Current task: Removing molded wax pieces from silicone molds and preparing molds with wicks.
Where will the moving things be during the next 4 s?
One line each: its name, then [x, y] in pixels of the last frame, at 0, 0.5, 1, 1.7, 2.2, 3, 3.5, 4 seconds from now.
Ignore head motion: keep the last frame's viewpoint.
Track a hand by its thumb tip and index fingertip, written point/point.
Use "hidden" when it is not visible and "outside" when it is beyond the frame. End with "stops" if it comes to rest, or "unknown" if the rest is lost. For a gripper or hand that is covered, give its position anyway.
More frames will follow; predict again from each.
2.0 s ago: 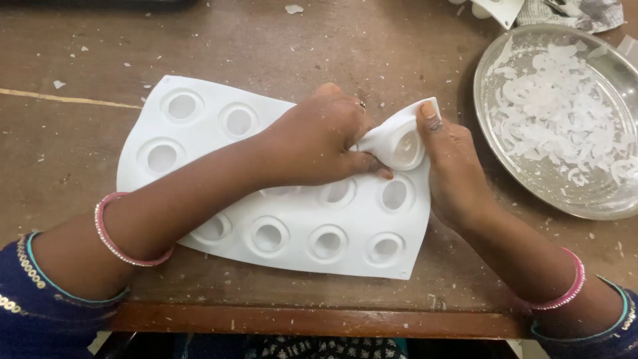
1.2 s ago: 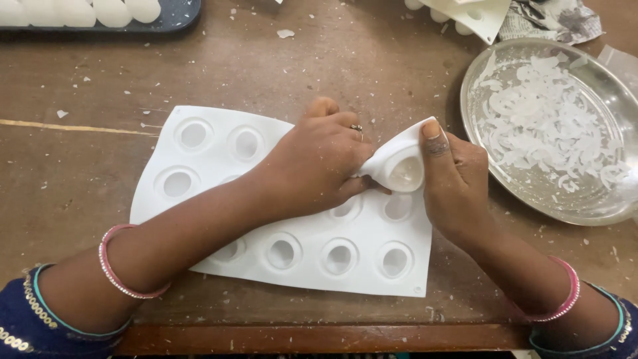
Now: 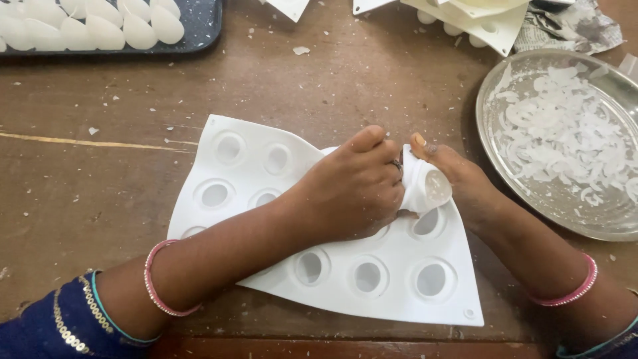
white silicone mold with 15 cavities: [321, 223] [323, 223] [327, 234] [324, 237] [303, 215] [299, 215] stops
white egg-shaped wax candle: [435, 185] [443, 192] [450, 200] [442, 196] [413, 176] [411, 166] [410, 181] [407, 171]
left hand: [407, 204]/[372, 198] [397, 200]/[380, 199] [401, 215]/[382, 216] [411, 226]/[375, 210] [387, 176]/[370, 165] [378, 175]/[375, 147] [404, 169]/[384, 161] [397, 154]/[376, 158]
right hand: [422, 138]/[403, 167] [415, 159]/[392, 178] [405, 172]/[389, 188] [416, 153]/[396, 176] [482, 145]/[431, 138] [390, 182]/[429, 109] [389, 193]/[414, 126] [393, 190]/[453, 147]

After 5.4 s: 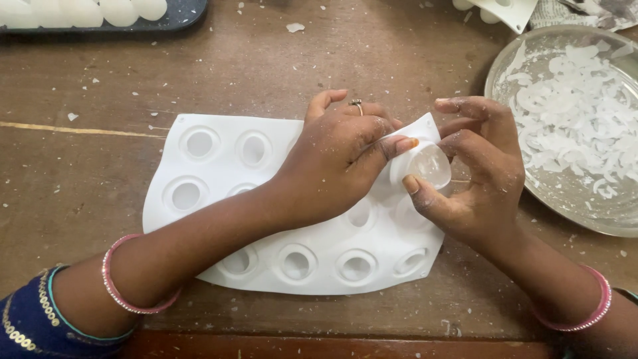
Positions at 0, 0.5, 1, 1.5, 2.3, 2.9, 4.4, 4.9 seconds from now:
white silicone mold with 15 cavities: [297, 207] [295, 204] [311, 191] [311, 191] [311, 191] [315, 192] [362, 105] hidden
white egg-shaped wax candle: [429, 167] [439, 168] [446, 132] outside outside outside stops
left hand: [404, 144]/[398, 149] [395, 131]/[373, 137] [457, 164]/[461, 115] outside [201, 0]/outside [218, 133]/[198, 161] [236, 103]/[239, 95] [239, 107]/[238, 100]
right hand: [409, 177]/[436, 158] [421, 178]/[457, 139] [442, 152]/[483, 107] [425, 164]/[464, 104] [424, 159]/[445, 114] [425, 155]/[425, 138] [489, 65]/[483, 55] outside

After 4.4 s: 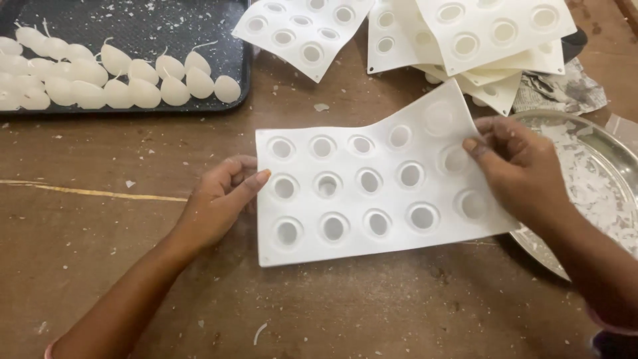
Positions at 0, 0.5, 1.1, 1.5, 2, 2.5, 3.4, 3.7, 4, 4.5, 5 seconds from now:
green silicone mold with wicks: hidden [0, 172] [196, 182] [213, 192] [250, 198] [349, 217] [352, 225] stops
left hand: [261, 177]/[262, 169] [263, 180]/[261, 173] [348, 317]/[330, 309] [366, 353]/[334, 342] [335, 289]/[316, 285] [240, 175]/[232, 166] [208, 168]/[199, 165] [247, 197]/[235, 185] [309, 263]/[311, 234] [271, 201]/[267, 181] [344, 324]/[355, 286]
right hand: [468, 149]/[462, 140] outside [308, 173]/[307, 174] [362, 176]/[343, 197] [366, 214]/[362, 212] [453, 207]/[448, 215] [479, 209]/[480, 209] [448, 227]/[465, 209] [393, 287]/[386, 259] [493, 202]/[492, 206] [414, 293]/[421, 284]

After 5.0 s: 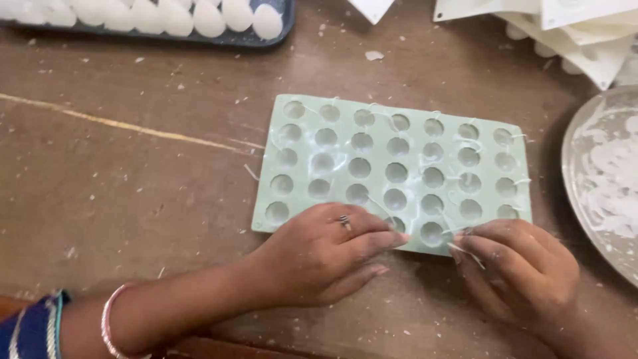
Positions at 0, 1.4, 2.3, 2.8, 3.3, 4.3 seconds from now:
left hand: [378, 265]/[395, 229] [351, 197]/[327, 124] [353, 201]/[328, 127] [351, 202]/[325, 130] [351, 203]/[326, 131] [312, 139]/[299, 79]
right hand: [456, 247]/[466, 238] [516, 206]/[528, 185] [485, 226]/[482, 210] [459, 237]/[459, 214] [457, 248]/[449, 222] [540, 165]/[560, 151]

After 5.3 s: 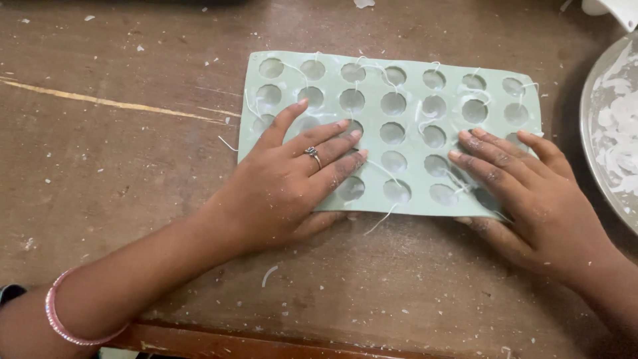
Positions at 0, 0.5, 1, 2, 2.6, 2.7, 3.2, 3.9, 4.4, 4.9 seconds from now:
green silicone mold with wicks: [393, 134] [393, 133] [393, 134] [392, 133] [405, 145] [405, 145] [405, 145] [405, 145] [415, 126] [410, 119]
left hand: [346, 218]/[359, 154] [346, 219]/[347, 173] [341, 217]/[345, 186] [349, 218]/[332, 213] [402, 270]/[392, 255] [418, 304]/[411, 288] [421, 288]/[444, 251] [318, 120]/[316, 104] [300, 92]/[292, 64] [299, 98]/[296, 75]
right hand: [468, 223]/[455, 157] [477, 217]/[469, 161] [473, 218]/[468, 162] [471, 214]/[465, 162] [435, 271]/[443, 235] [430, 300]/[436, 275] [457, 268]/[460, 249] outside/[627, 98] [470, 75]/[468, 70] [515, 68]/[507, 64]

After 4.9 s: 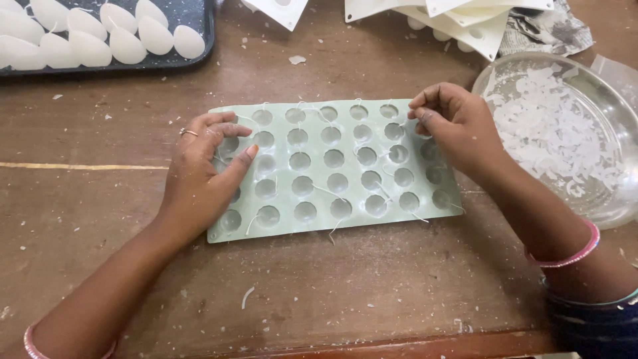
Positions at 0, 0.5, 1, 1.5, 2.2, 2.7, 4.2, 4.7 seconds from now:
green silicone mold with wicks: [334, 164] [334, 170] [331, 177] [330, 179] [333, 182] [329, 179] [329, 164] [329, 170]
left hand: [250, 154]/[245, 135] [243, 148]/[228, 117] [248, 136]/[226, 104] [238, 123]/[225, 102] [237, 125]/[226, 106] [221, 111]/[221, 105] [238, 134]/[227, 113] [235, 134]/[226, 115]
right hand: [420, 112]/[415, 109] [415, 137]/[434, 110] [419, 135]/[430, 113] [420, 134]/[430, 111] [423, 136]/[433, 111] [417, 132]/[427, 108] [414, 134]/[423, 110] [412, 132]/[420, 108]

